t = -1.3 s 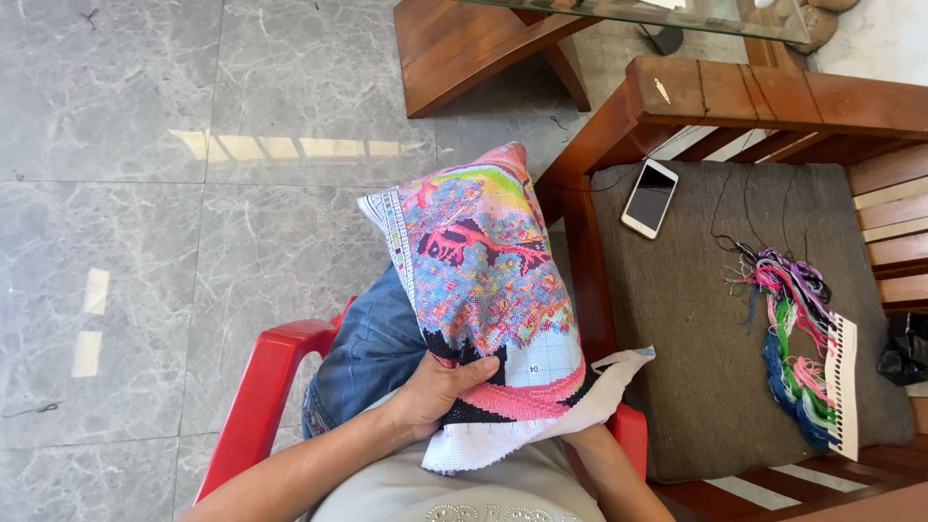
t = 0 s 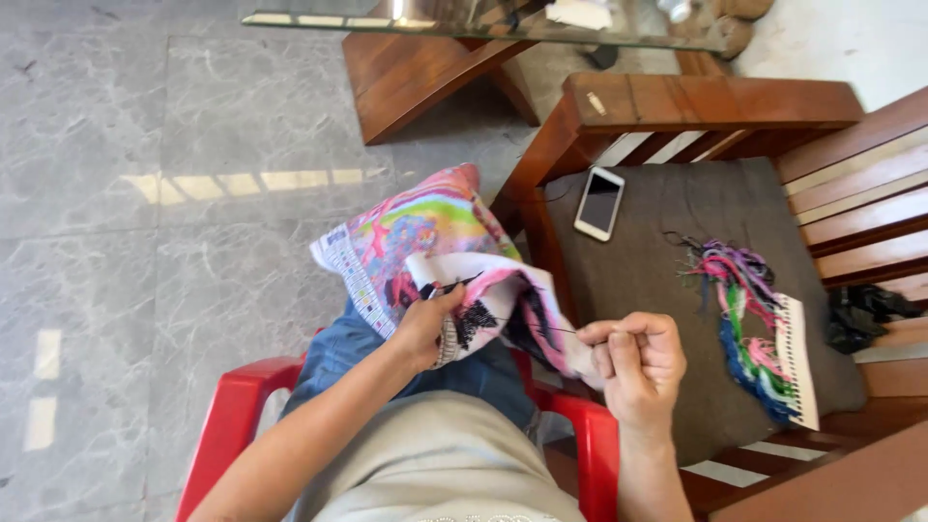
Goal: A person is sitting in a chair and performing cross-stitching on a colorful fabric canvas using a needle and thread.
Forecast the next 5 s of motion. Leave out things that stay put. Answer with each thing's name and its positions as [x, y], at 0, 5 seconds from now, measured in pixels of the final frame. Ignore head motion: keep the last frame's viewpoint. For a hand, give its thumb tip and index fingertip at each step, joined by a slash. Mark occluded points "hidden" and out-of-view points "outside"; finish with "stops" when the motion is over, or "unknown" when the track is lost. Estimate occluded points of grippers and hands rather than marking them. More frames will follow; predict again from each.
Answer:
colorful cross-stitch canvas: [442, 276] [450, 312]
left hand: [465, 288]/[474, 292] [459, 379]/[469, 348]

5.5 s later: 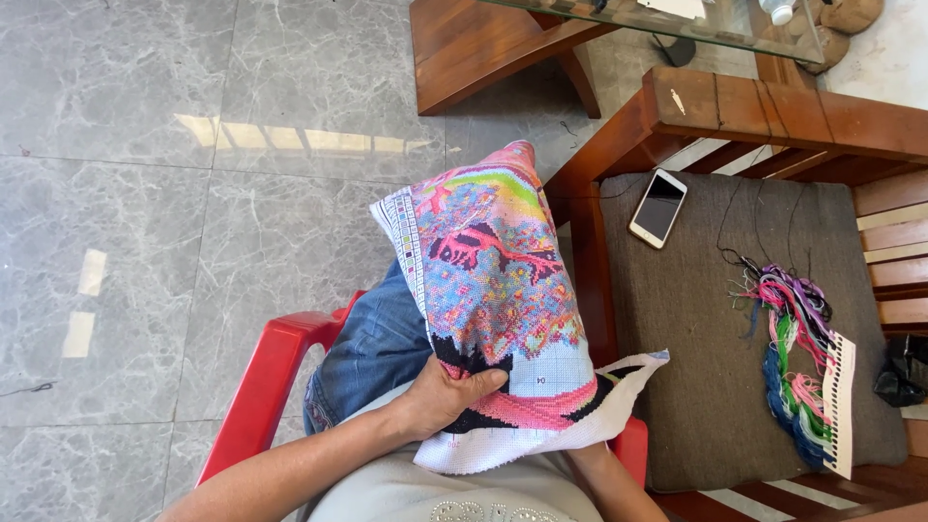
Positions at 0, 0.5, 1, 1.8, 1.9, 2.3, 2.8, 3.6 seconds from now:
needle with black thread: hidden hidden [511, 374] [551, 400] [577, 433] [543, 395] [511, 371] [509, 373]
left hand: [504, 372]/[510, 340] [508, 388]/[513, 348] [494, 387]/[499, 359] [492, 387]/[501, 343] [493, 387]/[503, 342] [496, 388]/[507, 353] [495, 388]/[505, 355] [496, 389]/[502, 359]

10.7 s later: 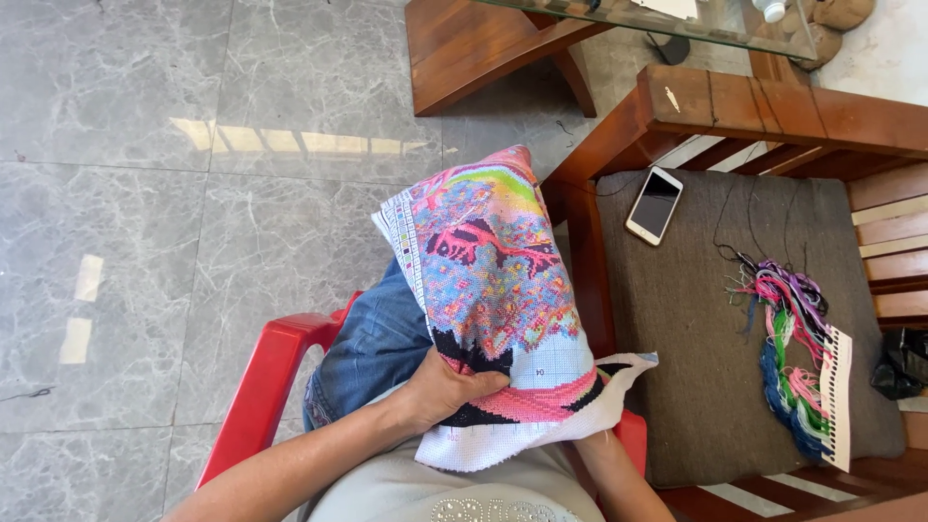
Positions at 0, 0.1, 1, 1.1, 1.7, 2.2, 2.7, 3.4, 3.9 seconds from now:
needle with black thread: hidden hidden [514, 385] [513, 380] [509, 389] [578, 499] [515, 370] [542, 386] [516, 373]
left hand: [509, 375]/[510, 337] [508, 377]/[508, 339] [508, 386]/[505, 359] [508, 387]/[506, 359] [505, 384]/[503, 354] [506, 387]/[512, 360] [501, 389]/[505, 367] [502, 388]/[509, 358] [501, 388]/[506, 360]

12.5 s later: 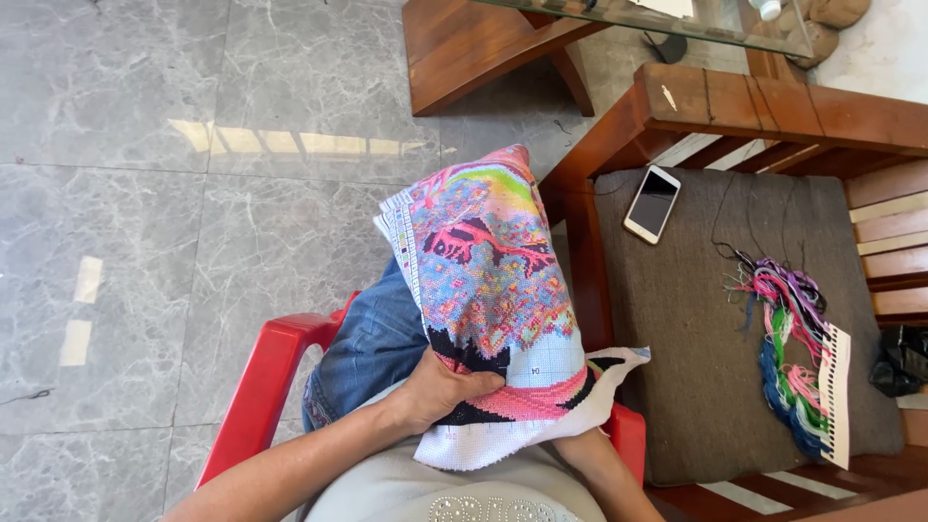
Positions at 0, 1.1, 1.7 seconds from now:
left hand: [504, 379]/[503, 336] [500, 383]/[503, 356] [505, 385]/[512, 356]

